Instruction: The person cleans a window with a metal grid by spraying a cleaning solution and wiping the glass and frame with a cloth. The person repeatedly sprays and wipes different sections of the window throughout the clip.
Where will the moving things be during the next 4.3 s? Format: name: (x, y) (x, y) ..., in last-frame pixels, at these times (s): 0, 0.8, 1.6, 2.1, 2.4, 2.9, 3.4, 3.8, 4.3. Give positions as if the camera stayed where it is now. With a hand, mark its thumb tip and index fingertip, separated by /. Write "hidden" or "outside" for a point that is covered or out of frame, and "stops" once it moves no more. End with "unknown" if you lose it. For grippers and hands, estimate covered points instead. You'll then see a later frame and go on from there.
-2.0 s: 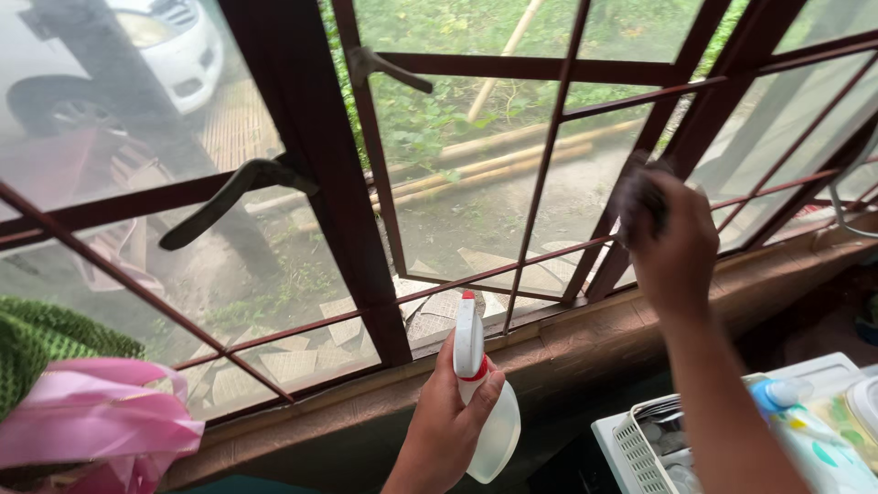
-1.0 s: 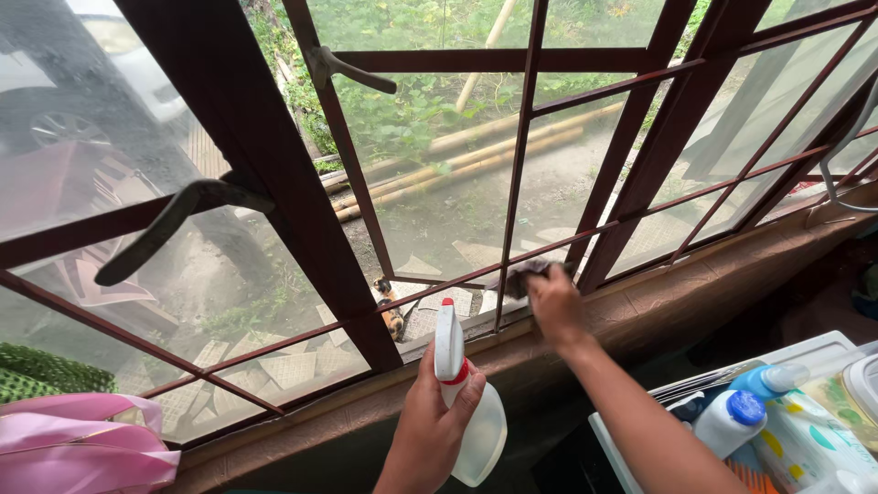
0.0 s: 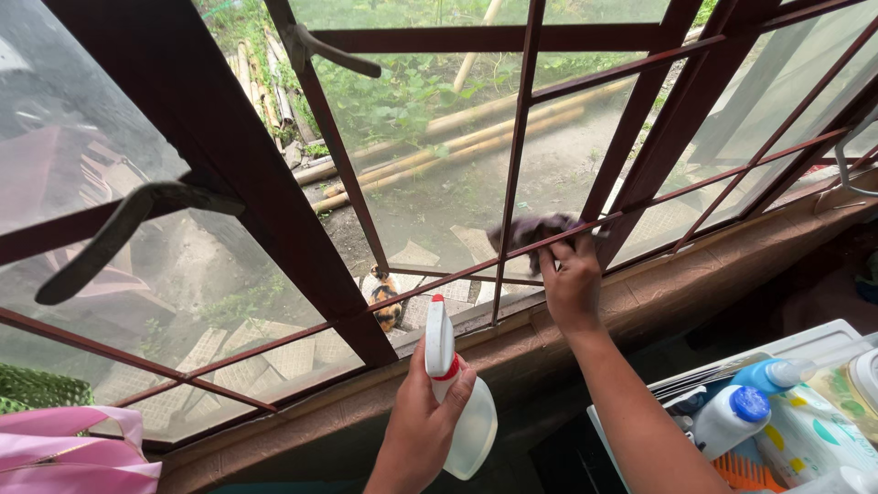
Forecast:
translucent spray bottle with white and red nozzle: (456, 388) (426, 395) (423, 395) (457, 409) (454, 423) (428, 409) (374, 417) (358, 420) (351, 416)
gray-brown cleaning cloth: (539, 235) (466, 275) (497, 288) (483, 341) (482, 366) (468, 344) (413, 208) (383, 187) (435, 209)
left hand: (470, 371)/(450, 331) (437, 374)/(411, 336) (436, 378)/(412, 339) (471, 399)/(463, 346) (466, 412)/(464, 355) (448, 402)/(431, 340) (380, 401)/(352, 351) (368, 409)/(350, 364) (356, 405)/(348, 358)
right hand: (541, 250)/(544, 243) (481, 272)/(471, 271) (514, 280)/(512, 272) (498, 391)/(481, 363) (491, 410)/(467, 375) (472, 334)/(468, 325) (394, 255)/(386, 222) (370, 234)/(357, 199) (412, 249)/(410, 215)

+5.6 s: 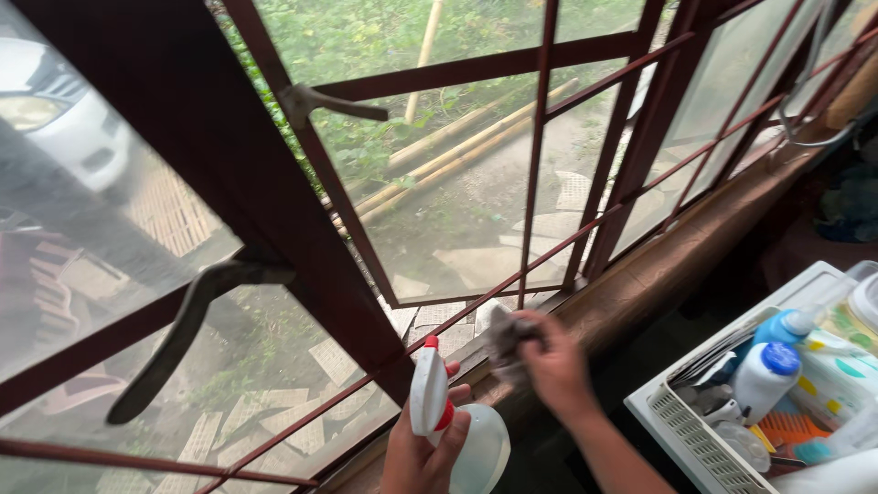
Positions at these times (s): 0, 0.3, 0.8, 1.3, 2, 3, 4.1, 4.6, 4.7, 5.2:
translucent spray bottle with white and red nozzle: (456, 425) (472, 418) (484, 415) (505, 416) (542, 396) (587, 372) (684, 249) (688, 278) (683, 279) (656, 304)
gray-brown cleaning cloth: (508, 340) (536, 285) (494, 289) (509, 303) (618, 215) (630, 212) (762, 91) (736, 103) (715, 143) (722, 138)
left hand: (463, 414)/(437, 366) (480, 410)/(455, 361) (492, 404)/(470, 361) (514, 406)/(493, 364) (553, 383)/(525, 344) (601, 361)/(556, 320) (703, 236)/(676, 213) (708, 267)/(686, 253) (705, 270)/(683, 253) (674, 297)/(653, 280)
right hand: (526, 343)/(515, 319) (537, 302)/(561, 275) (498, 308)/(513, 281) (513, 319)/(519, 297) (601, 219)/(628, 202) (634, 217)/(644, 200) (733, 103)/(762, 64) (716, 94)/(746, 92) (698, 146)/(731, 131) (723, 163)/(708, 138)

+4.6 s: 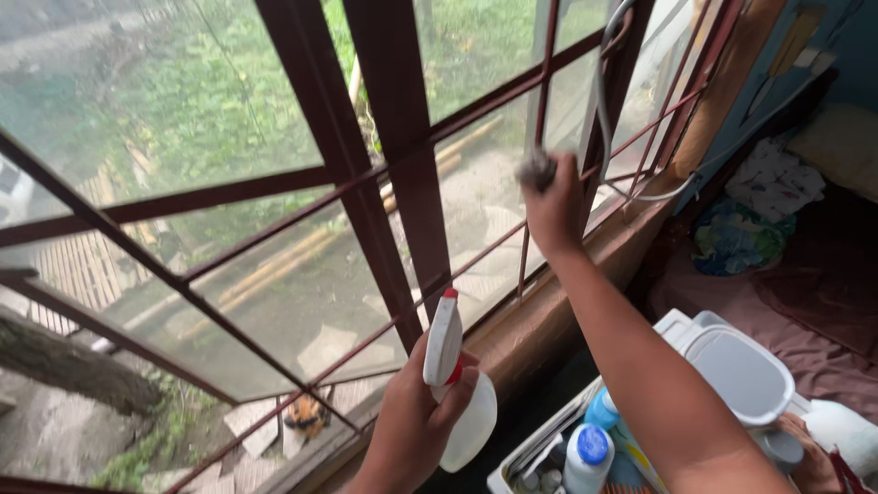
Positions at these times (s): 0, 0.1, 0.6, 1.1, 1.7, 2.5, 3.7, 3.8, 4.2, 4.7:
translucent spray bottle with white and red nozzle: (457, 383) (452, 384) (444, 407) (444, 410) (441, 402) (428, 420) (454, 406) (457, 405) (475, 385) (443, 340)
gray-brown cleaning cloth: (536, 172) (531, 208) (550, 196) (571, 189) (535, 224) (522, 272) (538, 256) (546, 241) (537, 250) (527, 258)
left hand: (471, 371)/(461, 350) (469, 374)/(458, 351) (458, 399)/(448, 375) (455, 404)/(443, 369) (453, 395)/(445, 363) (441, 419)/(436, 376) (463, 406)/(452, 368) (466, 401)/(454, 364) (488, 378)/(474, 337) (459, 342)/(442, 304)
right hand: (517, 164)/(543, 160) (519, 210)/(541, 196) (556, 221)/(537, 198) (574, 197)/(567, 174) (527, 235)/(542, 223) (511, 272)/(526, 260) (529, 258)/(525, 249) (538, 239)/(539, 224) (539, 245)/(535, 234) (534, 263)/(527, 255)

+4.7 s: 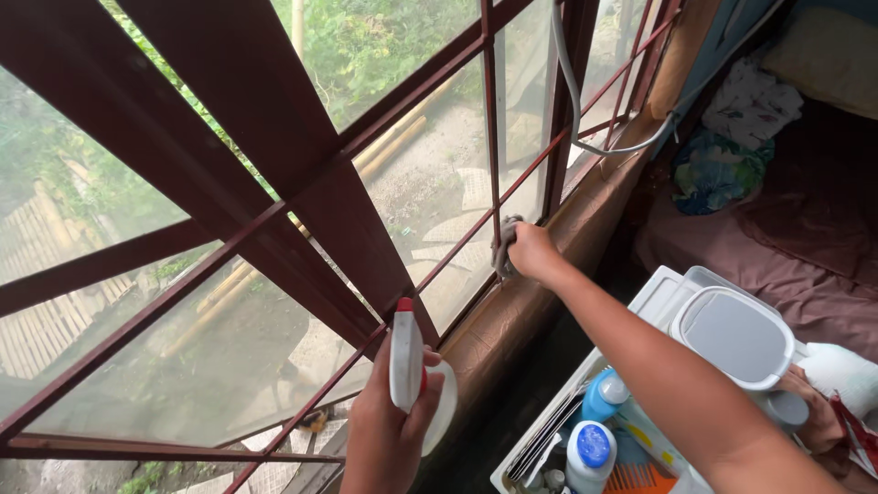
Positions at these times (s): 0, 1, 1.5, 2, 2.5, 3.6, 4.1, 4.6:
translucent spray bottle with white and red nozzle: (418, 380) (377, 412) (378, 412) (377, 412) (376, 405) (380, 402) (390, 373) (413, 357)
gray-brown cleaning cloth: (508, 244) (461, 322) (484, 307) (485, 284) (475, 208) (471, 137) (464, 118) (433, 160)
left hand: (438, 381)/(413, 335) (394, 389)/(365, 344) (396, 396)/(367, 349) (393, 394)/(361, 347) (394, 389)/(364, 345) (396, 382)/(370, 341) (405, 357)/(383, 318) (426, 341)/(407, 332)
right hand: (515, 248)/(508, 241) (458, 331)/(462, 323) (477, 304)/(480, 303) (465, 297)/(471, 296) (456, 243)/(474, 218) (452, 172)/(454, 134) (448, 158)/(447, 132) (428, 195)/(423, 165)

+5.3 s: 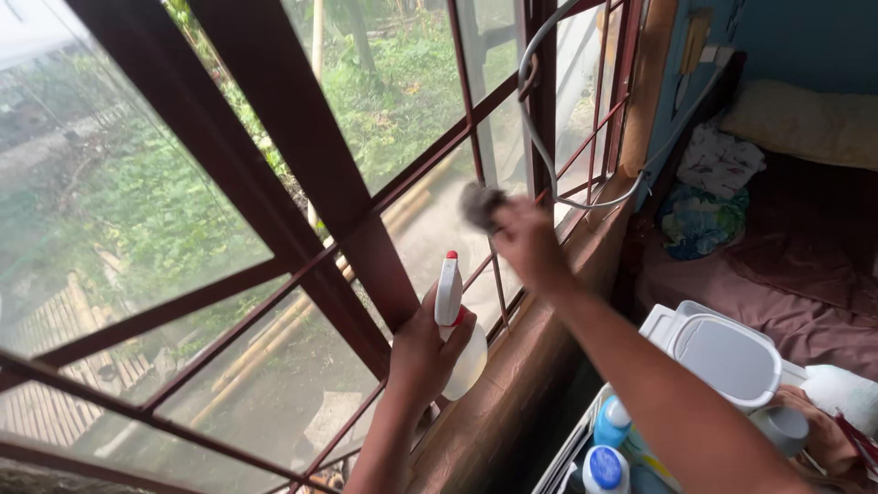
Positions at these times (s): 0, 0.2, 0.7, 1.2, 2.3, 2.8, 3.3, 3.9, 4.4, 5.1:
translucent spray bottle with white and red nozzle: (457, 328) (476, 314) stops
gray-brown cleaning cloth: (483, 207) (533, 136) (517, 139) (520, 140) (502, 160) (498, 201) (486, 218) (512, 208) (525, 140) (531, 194)
left hand: (472, 319)/(452, 283) (488, 306)/(474, 279) (490, 313)/(472, 272) (492, 310)/(473, 270) stops
right hand: (502, 227)/(497, 216) (523, 153)/(520, 145) (510, 166)/(506, 153) (503, 180)/(494, 167) (498, 197)/(482, 173) (475, 222)/(489, 200) (478, 223)/(488, 212) (509, 213)/(511, 207) (514, 172)/(513, 159) (524, 220)/(520, 211)

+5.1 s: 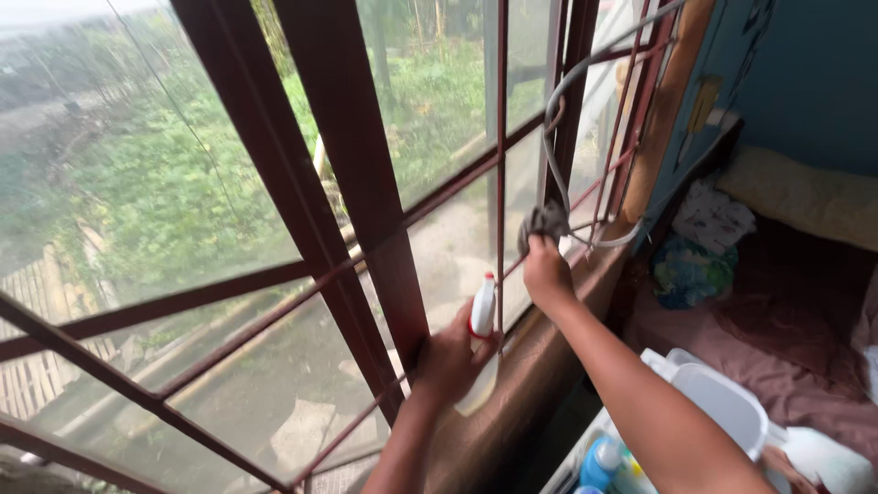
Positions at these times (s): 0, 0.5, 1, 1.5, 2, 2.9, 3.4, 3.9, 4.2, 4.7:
translucent spray bottle with white and red nozzle: (480, 342) (473, 321) (406, 262) (400, 264) (400, 275) (407, 260) (443, 239) (462, 235) (461, 238) (459, 220)
gray-brown cleaning cloth: (543, 226) (500, 140) (448, 176) (421, 150) (391, 31) (465, 149) (460, 68) (550, 8) outside outside
left hand: (504, 340)/(481, 298) (492, 322)/(466, 273) (424, 252)/(389, 218) (417, 242)/(387, 229) (414, 238)/(388, 241) (428, 226)/(396, 223) (464, 218)/(438, 194) (484, 219)/(461, 192) (483, 217)/(460, 197) (474, 188)/(454, 183)
right hand: (534, 251)/(531, 241) (512, 155)/(520, 119) (434, 218)/(417, 180) (421, 195)/(405, 137) (401, 90)/(382, 32) (455, 179)/(463, 140) (449, 120)/(453, 75) (552, 3)/outside outside (543, 4)/outside

